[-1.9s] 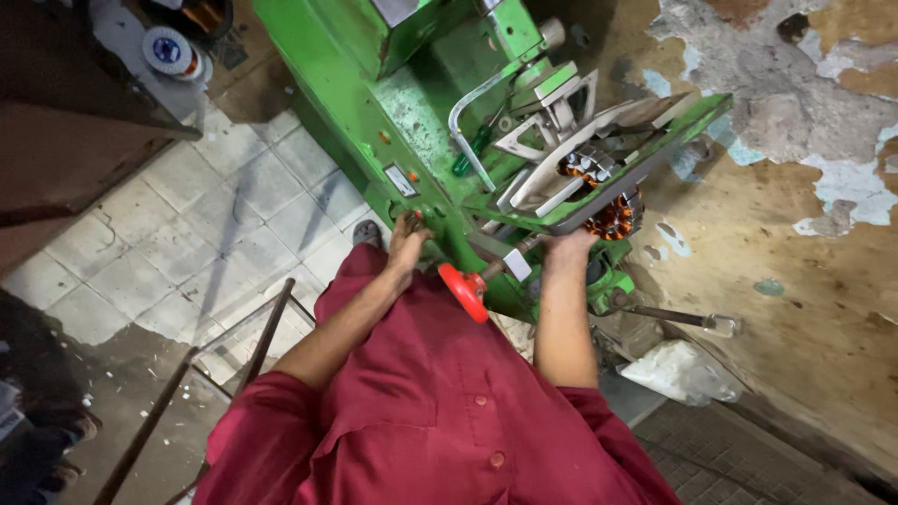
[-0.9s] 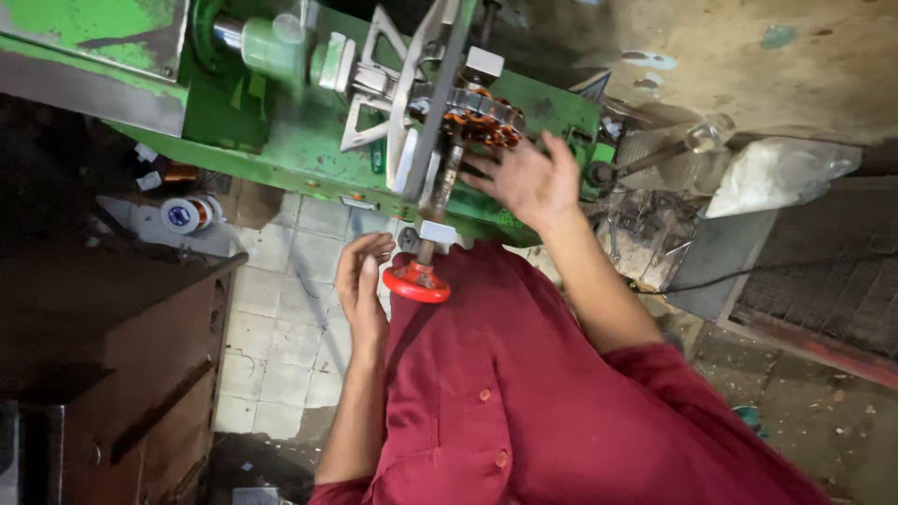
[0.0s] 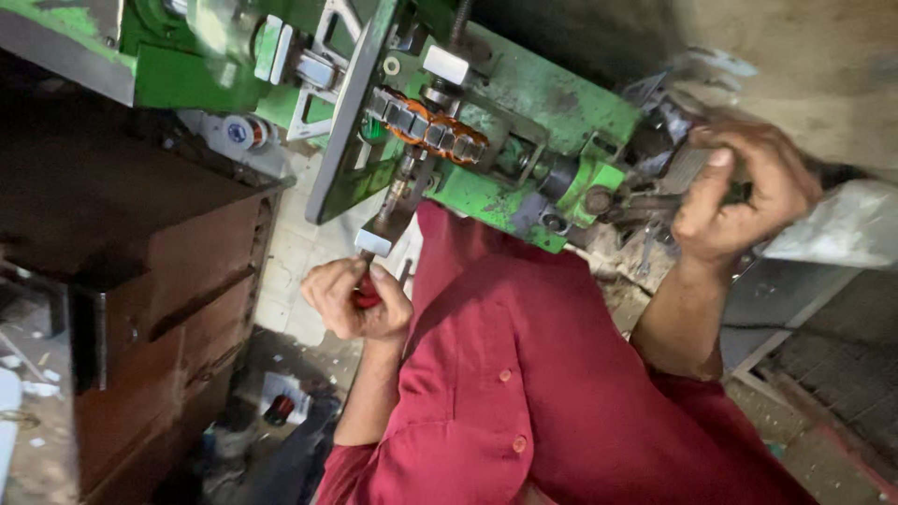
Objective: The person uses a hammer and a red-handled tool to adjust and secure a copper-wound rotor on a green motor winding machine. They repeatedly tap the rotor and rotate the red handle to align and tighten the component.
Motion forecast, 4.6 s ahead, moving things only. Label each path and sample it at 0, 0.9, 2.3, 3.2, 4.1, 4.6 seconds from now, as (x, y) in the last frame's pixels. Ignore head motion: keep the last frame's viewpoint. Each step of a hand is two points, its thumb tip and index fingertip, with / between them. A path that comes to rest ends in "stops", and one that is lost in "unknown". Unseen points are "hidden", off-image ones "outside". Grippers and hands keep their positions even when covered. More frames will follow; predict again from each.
red handwheel: (365, 290) (373, 280) (375, 277) (371, 269) (363, 244) (366, 242)
copper-wound rotor: (428, 126) (428, 126) (417, 112) (444, 110) (458, 97) (462, 90)
hammer-like metal lever with clear knob: (666, 205) (679, 179) (696, 164) stops
left hand: (375, 264)/(362, 263) (390, 265)/(381, 265) (392, 261)/(386, 260) (395, 256)/(387, 256) (408, 246)/(401, 248) (412, 249)/(405, 248)
right hand: (726, 148)/(711, 135) (598, 196)/(614, 186) (491, 141)/(499, 124) (493, 163)/(514, 129) (490, 141)/(518, 107) (496, 126)/(523, 99)

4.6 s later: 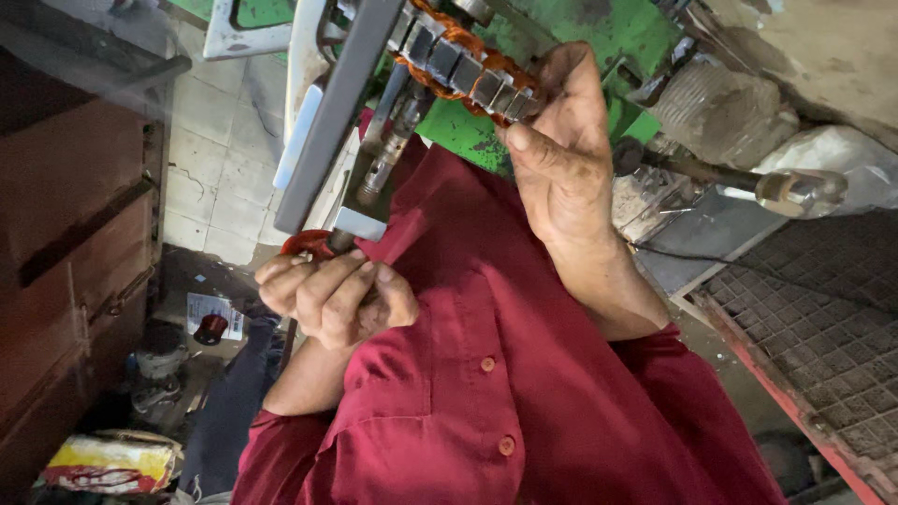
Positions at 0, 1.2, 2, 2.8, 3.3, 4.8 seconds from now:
red handwheel: (314, 252) (325, 256) (319, 273) (344, 293) hidden (349, 255)
copper-wound rotor: (463, 67) (482, 55) (502, 49) (496, 62) (509, 93) (451, 119)
hammer-like metal lever with clear knob: (737, 180) (737, 180) (737, 180) (737, 180) (737, 180) (704, 210)
left hand: (379, 267)/(372, 274) (389, 266)/(382, 273) (388, 280)/(369, 276) (380, 299)/(363, 295) (393, 331)/(366, 310) (382, 314)/(370, 328)
right hand: (514, 136)/(548, 84) (551, 116)/(575, 51) (561, 114)/(586, 39) (556, 128)/(577, 45) (541, 139)/(566, 67) (854, 215)/(806, 200)

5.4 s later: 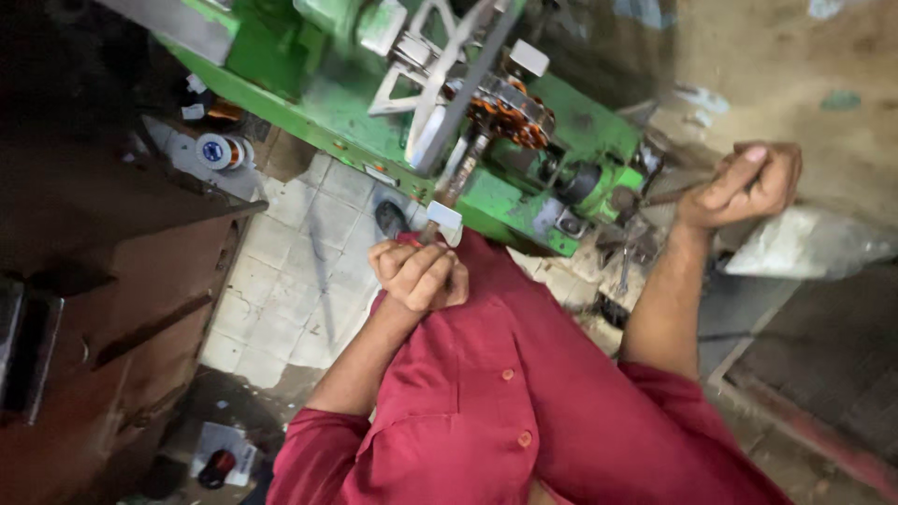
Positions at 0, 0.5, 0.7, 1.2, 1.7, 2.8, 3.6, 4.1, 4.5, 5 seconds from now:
red handwheel: (417, 250) (411, 255) (413, 250) (414, 249) (419, 266) (334, 193) stops
hammer-like metal lever with clear knob: (673, 196) (674, 197) (674, 197) (671, 197) (667, 196) (671, 182) (621, 120) (590, 81) (590, 81) (588, 138)
left hand: (450, 255)/(448, 256) (447, 258)/(445, 262) (446, 256)/(447, 262) (443, 255)/(447, 260) (456, 273)/(451, 276) (405, 156)/(408, 103) outside unknown
right hand: (761, 145)/(737, 160) (757, 142)/(737, 153) (755, 146)/(732, 157) (752, 146)/(726, 155) (770, 146)/(739, 150) (770, 138)/(745, 141) (380, 40)/(396, 10) unknown

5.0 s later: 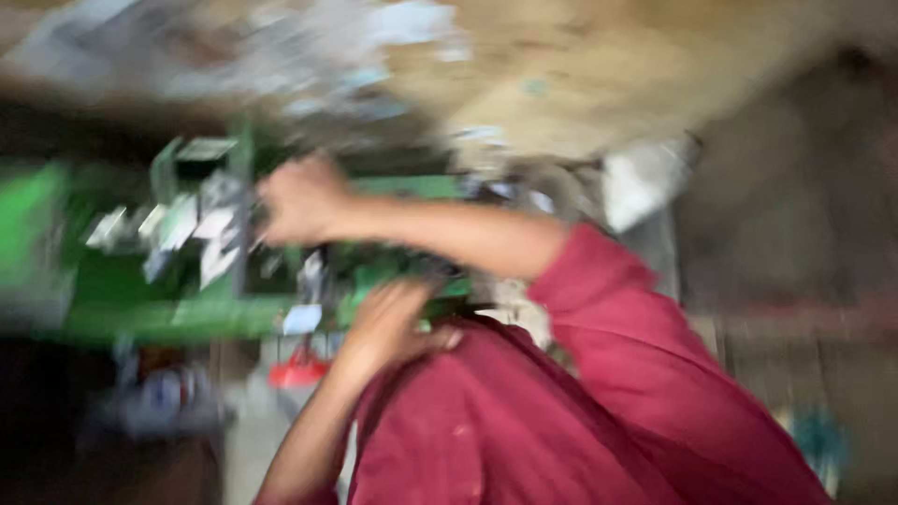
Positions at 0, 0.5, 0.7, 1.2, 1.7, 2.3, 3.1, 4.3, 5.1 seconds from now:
copper-wound rotor: hidden (297, 255) (269, 274) (277, 269) (263, 272) (251, 274) (255, 280) (259, 262) (184, 293)
hammer-like metal lever with clear knob: (477, 216) (505, 253) (466, 280) (494, 282) (480, 298) (491, 279) (486, 273) (487, 224) (492, 188)
left hand: (449, 342)/(436, 286) (531, 286)/(524, 284) (479, 346)/(451, 303) (367, 225)/(269, 265) (344, 219)/(268, 260) (341, 224)/(263, 258) (335, 229)/(279, 247) (339, 226)/(325, 221) (390, 384)/(368, 340)
right hand: (267, 237)/(285, 213) (249, 241)/(253, 224) (244, 259)/(225, 210) (471, 386)/(485, 357) (472, 386)/(482, 363) (487, 355)/(491, 346) (485, 317)/(478, 311) (476, 185)/(479, 181) (271, 256)/(243, 226)

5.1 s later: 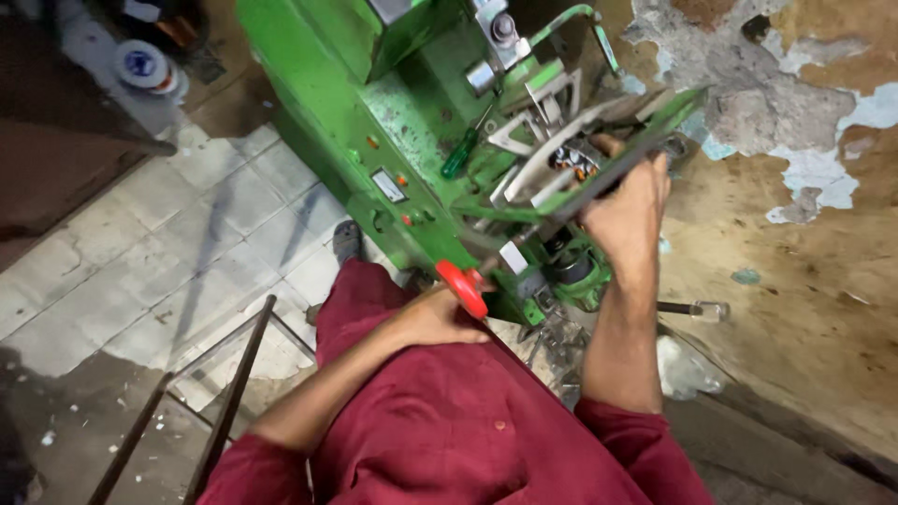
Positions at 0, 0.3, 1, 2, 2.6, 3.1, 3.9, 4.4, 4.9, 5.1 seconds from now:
red handwheel: (462, 289) (462, 289) (462, 289) (462, 289) (462, 289) (462, 289) (467, 289) (436, 319) (463, 334) (479, 337)
copper-wound rotor: (578, 166) (579, 156) (576, 155) (603, 201) (579, 205) (596, 208) (580, 185) (573, 181) stops
hammer-like metal lever with clear knob: (676, 309) (676, 309) (676, 309) (676, 309) (676, 309) (676, 309) hidden hidden hidden (656, 299)
left hand: (480, 341)/(493, 288) (439, 303)/(447, 258) (437, 288)/(450, 245) (384, 157)/(379, 151) (355, 156)/(361, 152) (338, 163)/(352, 157) (436, 282)/(424, 239) (453, 285)/(424, 260) (474, 299)/(450, 275) (482, 293)/(457, 271)
right hand: (571, 180)/(597, 137) (553, 170)/(580, 142) (551, 167)/(580, 142) (608, 199)/(586, 181) (593, 198)/(569, 180) (600, 203)/(579, 181) (592, 163)/(573, 146) unknown

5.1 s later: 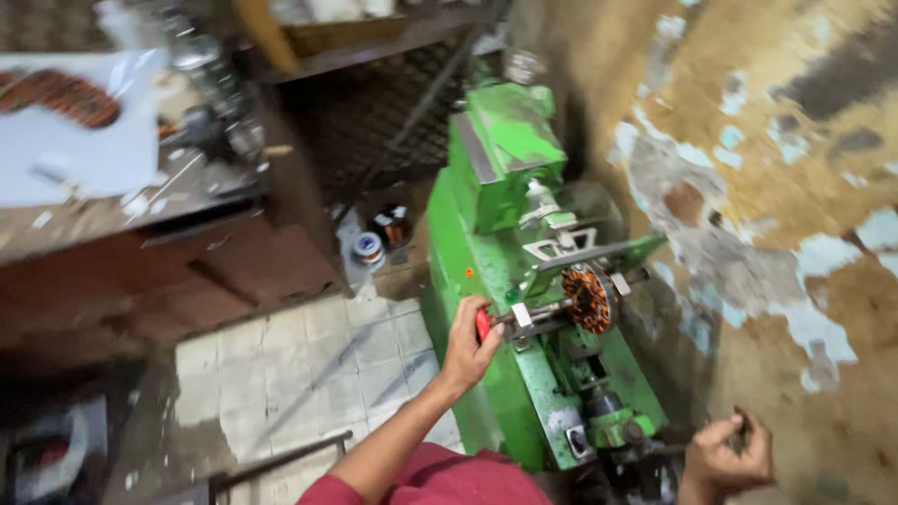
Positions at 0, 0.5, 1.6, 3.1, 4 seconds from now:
red handwheel: (484, 325) (512, 331) (535, 331) (509, 333) (506, 335)
hammer-like metal lever with clear knob: (681, 449) (684, 448) (696, 466) stops
left hand: (499, 324)/(487, 302) (526, 356)/(515, 312) (525, 323)/(528, 313) (519, 331)/(518, 318) (515, 332)/(515, 321)
right hand: (739, 422)/(737, 416) (762, 435)/(760, 437) (754, 446)/(754, 448) (766, 451)/(763, 453) (766, 452)/(759, 454)

